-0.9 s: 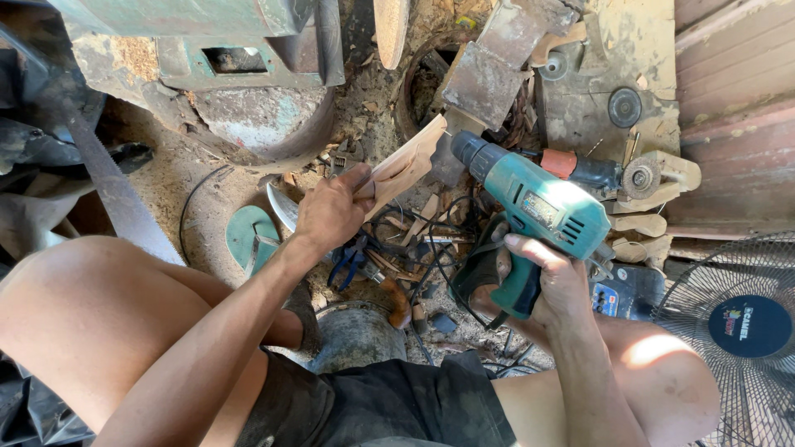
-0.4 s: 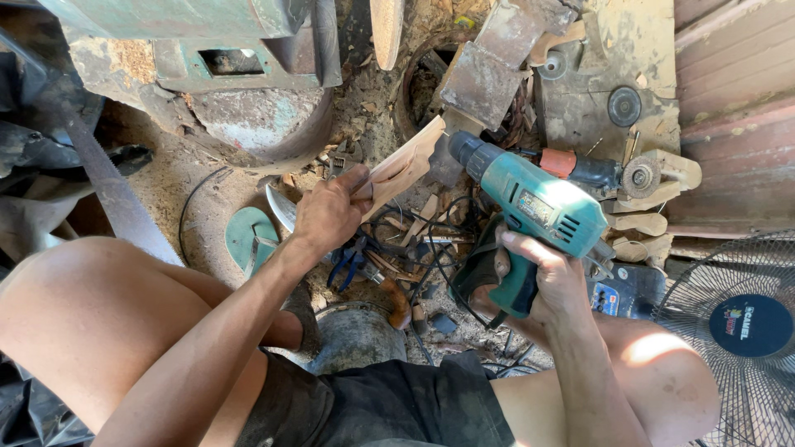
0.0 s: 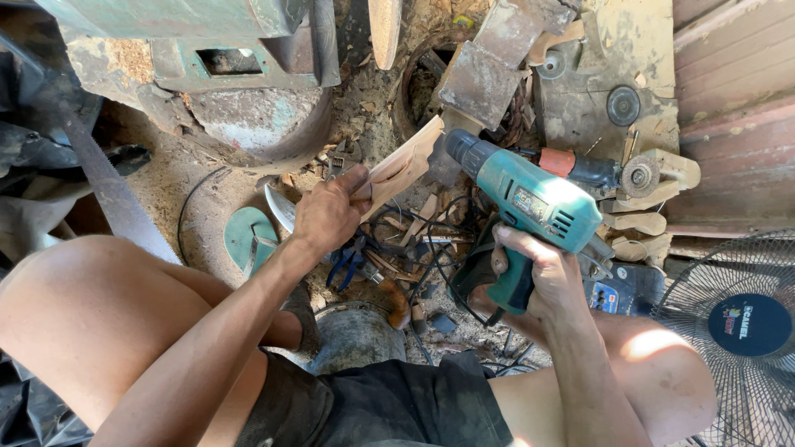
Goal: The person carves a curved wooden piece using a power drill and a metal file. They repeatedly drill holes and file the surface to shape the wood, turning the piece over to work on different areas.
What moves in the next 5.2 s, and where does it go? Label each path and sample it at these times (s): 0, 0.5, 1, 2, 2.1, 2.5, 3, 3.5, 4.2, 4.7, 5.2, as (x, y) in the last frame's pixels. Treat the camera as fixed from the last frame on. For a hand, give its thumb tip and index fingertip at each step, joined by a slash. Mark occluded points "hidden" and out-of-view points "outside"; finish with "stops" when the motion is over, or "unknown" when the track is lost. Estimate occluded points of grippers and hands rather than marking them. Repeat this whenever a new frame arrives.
curved carved wooden sheath: (388, 183) (388, 184) (389, 184) (386, 184) (386, 183) (387, 182) (386, 182) (388, 182) (392, 187) (386, 186) (426, 81)
teal power drill: (529, 210) (528, 210) (527, 210) (523, 206) (522, 205) (522, 203) (521, 201) (518, 199) (524, 209) (540, 221) (659, 201)
left hand: (366, 201)/(366, 172) (365, 203)/(365, 172) (368, 203)/(367, 173) (365, 201)/(366, 173) (364, 203)/(365, 176) (365, 201)/(366, 176) (361, 200)/(365, 172) (364, 199)/(369, 179) (372, 199)/(374, 177) (374, 199)/(372, 178) (425, 126)/(412, 104)
right hand: (503, 234)/(508, 214) (502, 233)/(506, 216) (500, 232)/(505, 216) (498, 228)/(502, 213) (498, 227)/(502, 213) (497, 225)/(501, 211) (495, 222)/(500, 210) (491, 220)/(495, 208) (501, 230)/(504, 216) (519, 244)/(519, 227) (621, 211)/(621, 185)

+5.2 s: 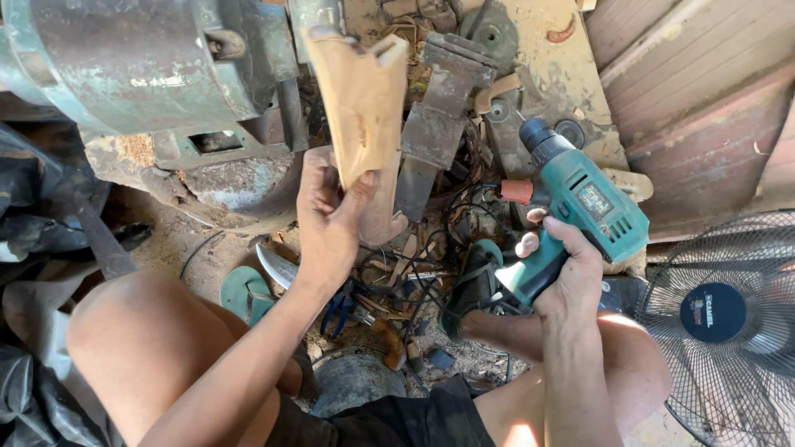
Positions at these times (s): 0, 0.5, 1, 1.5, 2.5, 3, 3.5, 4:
curved carved wooden sheath: (365, 139) (338, 176) (400, 205) (404, 201) (402, 207) (390, 201) (439, 198) (466, 231)
teal power drill: (579, 209) (583, 209) (562, 208) (554, 209) (545, 218) (546, 218) (627, 216) (623, 223)
left hand: (370, 173)/(357, 158) (370, 209)/(366, 195) (398, 227)/(405, 220) (402, 262)/(400, 266) (361, 251)/(357, 250) (345, 244)/(331, 232) (336, 268)/(350, 242) (341, 282)/(354, 254)
right hand: (550, 222)/(548, 201) (557, 220)/(557, 204) (535, 221)/(535, 204) (526, 226)/(527, 209) (522, 234)/(519, 218) (521, 236)/(519, 217) (595, 221)/(592, 208) (580, 241)/(580, 211)

